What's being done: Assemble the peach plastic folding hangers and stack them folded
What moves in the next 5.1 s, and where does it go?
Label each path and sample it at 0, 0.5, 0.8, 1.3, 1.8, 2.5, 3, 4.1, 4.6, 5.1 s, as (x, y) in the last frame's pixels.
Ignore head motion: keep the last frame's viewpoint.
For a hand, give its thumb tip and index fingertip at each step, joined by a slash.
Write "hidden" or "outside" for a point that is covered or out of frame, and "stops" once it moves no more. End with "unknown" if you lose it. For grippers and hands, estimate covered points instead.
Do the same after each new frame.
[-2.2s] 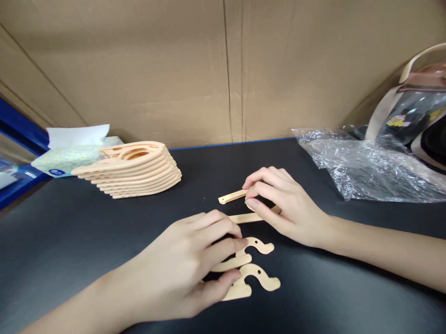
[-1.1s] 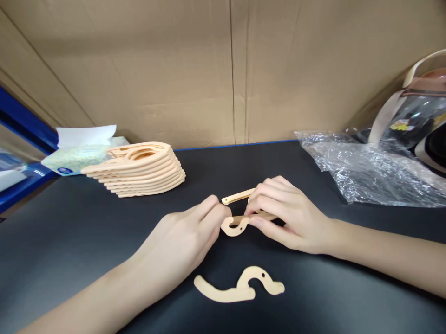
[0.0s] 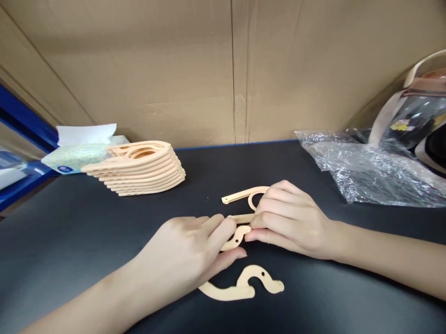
peach hooked hanger extension: (226, 243) (231, 239) (233, 237) (220, 227) (214, 223) (217, 220) (216, 219) (221, 230) (219, 231) (217, 232)
left hand: (244, 248)/(225, 247) (233, 239)/(222, 250) (235, 240)/(221, 248) (225, 226)/(213, 236) (216, 218)/(209, 230) (218, 218)/(211, 231) (220, 218)/(213, 231) (238, 234)/(214, 239) (232, 230)/(211, 236) (231, 228)/(213, 240)
right hand: (245, 233)/(257, 230) (247, 242)/(252, 242) (251, 235)/(252, 238) (251, 221)/(254, 231) (247, 220)/(243, 217) (247, 215)/(249, 217) (248, 216)/(252, 219) (247, 226)/(248, 226) (247, 225)/(251, 229) (246, 227)/(246, 227)

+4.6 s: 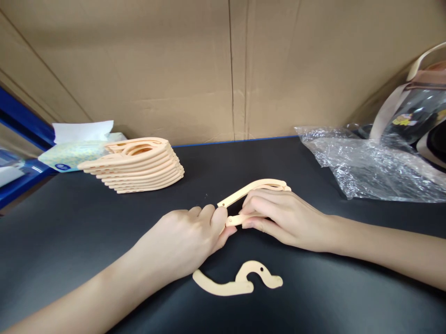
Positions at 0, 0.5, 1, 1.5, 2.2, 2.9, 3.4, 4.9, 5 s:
peach folding hanger body: (255, 198) (254, 197) (249, 202) (249, 195) (259, 188) (259, 191) (254, 192) (231, 215) (231, 215)
peach hooked hanger extension: (217, 227) (215, 229) (213, 230) (211, 231) (219, 200) (228, 206) (230, 206) (222, 199) (221, 199)
left hand: (230, 226)/(209, 232) (229, 224)/(212, 236) (224, 220)/(211, 232) (222, 225)/(209, 236) (208, 216)/(227, 224) (214, 215)/(240, 210) (232, 233)/(235, 224) (224, 214)/(228, 199) (224, 214)/(228, 199)
right hand: (245, 221)/(249, 226) (244, 224)/(245, 223) (252, 205)/(249, 209) (250, 189)/(247, 194) (252, 179)/(250, 164) (252, 180)/(249, 165) (250, 184)/(243, 172) (242, 220)/(235, 210) (244, 209)/(234, 200)

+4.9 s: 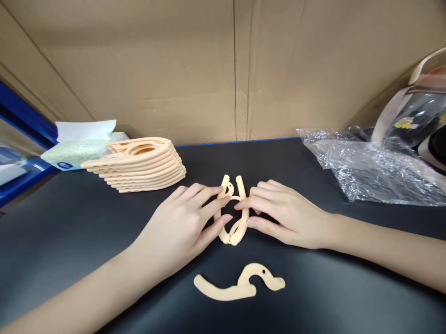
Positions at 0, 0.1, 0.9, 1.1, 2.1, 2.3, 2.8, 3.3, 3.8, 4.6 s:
peach folding hanger body: (233, 215) (233, 215) (206, 215) (208, 212) (211, 210) (212, 210) (211, 208) (205, 205) (205, 208) (208, 217)
peach hooked hanger extension: (224, 199) (224, 200) (215, 194) (217, 195) (219, 192) (220, 192) (214, 192) (207, 188) (207, 187) (216, 196)
peach hooked hanger extension: (244, 287) (244, 287) (254, 271) (262, 242) (260, 201) (260, 201) (258, 212) (261, 219) (261, 224) (265, 228)
left hand: (226, 214)/(230, 200) (227, 214)/(231, 199) (206, 200)/(218, 196) (204, 199)/(219, 199) (227, 225)/(235, 221) (225, 224)/(235, 222) (229, 223)/(227, 233) (237, 227)/(232, 234) (235, 234)/(238, 234) (214, 213)/(227, 190)
right hand: (245, 221)/(237, 211) (247, 210)/(236, 201) (256, 242)/(246, 248) (253, 223)/(249, 239) (254, 199)/(255, 207) (253, 204)/(255, 210) (252, 213)/(256, 223) (249, 223)/(262, 229) (243, 239)/(250, 233) (245, 239)/(249, 229)

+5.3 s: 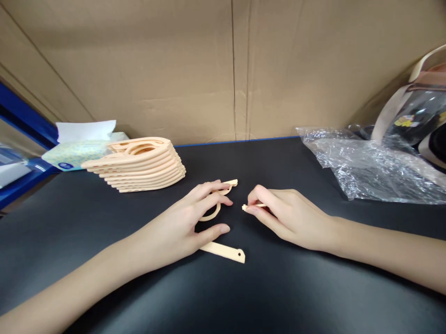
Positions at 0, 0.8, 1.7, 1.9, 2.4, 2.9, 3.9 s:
peach folding hanger body: (208, 221) (208, 219) (211, 209) stops
peach hooked hanger extension: (223, 190) (220, 189) (212, 189) stops
peach hooked hanger extension: (260, 205) (264, 228) (257, 195) (259, 199) (262, 203) (263, 207) (263, 222)
left hand: (227, 225)/(233, 208) (211, 212)/(224, 197) (228, 234)/(233, 236) (228, 225)/(232, 229) (230, 219)/(228, 222) (233, 224)/(234, 228) (231, 229)/(223, 241)
right hand: (248, 209)/(255, 212) (243, 254)/(244, 229) (253, 198)/(251, 204) (252, 203)/(250, 210) (256, 206)/(266, 220) (256, 211)/(272, 225) (251, 232)/(268, 229)

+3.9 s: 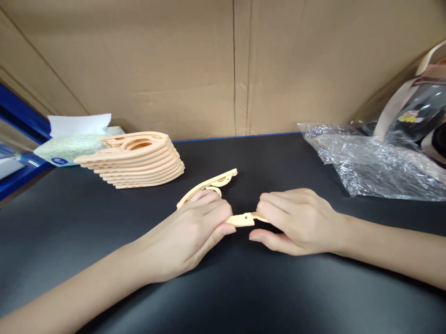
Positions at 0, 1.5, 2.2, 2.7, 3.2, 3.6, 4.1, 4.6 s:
peach hooked hanger extension: (211, 183) (216, 187) (217, 186) (218, 181) (217, 177) (215, 176) (211, 174) (209, 172)
peach hooked hanger extension: (263, 219) (264, 233) (264, 225) (269, 205) (241, 199) (237, 199) (239, 207) (239, 222)
left hand: (231, 225)/(222, 238) (236, 235)/(222, 247) (213, 205)/(223, 182) (219, 202)/(223, 186) (220, 200)/(224, 191) (218, 198)/(225, 185) (213, 194)/(220, 179) (202, 195)/(215, 176)
right hand: (252, 229)/(268, 226) (251, 230)/(272, 231) (250, 223)/(266, 224) (262, 222)/(261, 229) (258, 216)/(249, 223) (261, 213)/(246, 222) (246, 240)/(256, 228) (251, 249)/(255, 239)

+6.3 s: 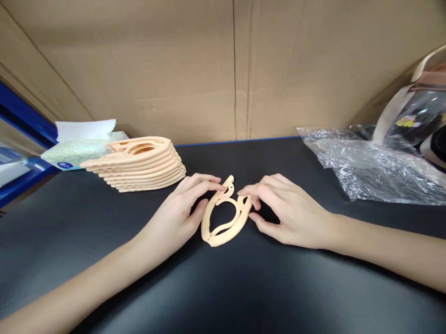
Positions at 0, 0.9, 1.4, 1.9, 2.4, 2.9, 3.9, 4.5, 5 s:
peach folding hanger body: (224, 215) (235, 227) (234, 219) (231, 201) (231, 199) (230, 199) (132, 129) (128, 139) (132, 142)
peach hooked hanger extension: (221, 195) (222, 212) (221, 205) (226, 186) (226, 185) hidden hidden hidden hidden
peach hooked hanger extension: (236, 217) (223, 237) (222, 231) (221, 214) (220, 213) (218, 211) hidden hidden hidden
left hand: (209, 195)/(225, 193) (234, 255)/(243, 200) (231, 239)/(236, 188) (228, 220)/(229, 178) (226, 218)/(231, 178) (220, 212)/(230, 180) (124, 134)/(129, 101) (124, 143)/(131, 118) (127, 153)/(135, 122)
right hand: (254, 210)/(241, 201) (250, 222)/(236, 212) (251, 189)/(251, 183) (252, 192)/(271, 205) (251, 191)/(260, 204) (250, 193)/(260, 205) (256, 170)/(252, 190) (253, 175)/(252, 193) (254, 177)/(252, 193)

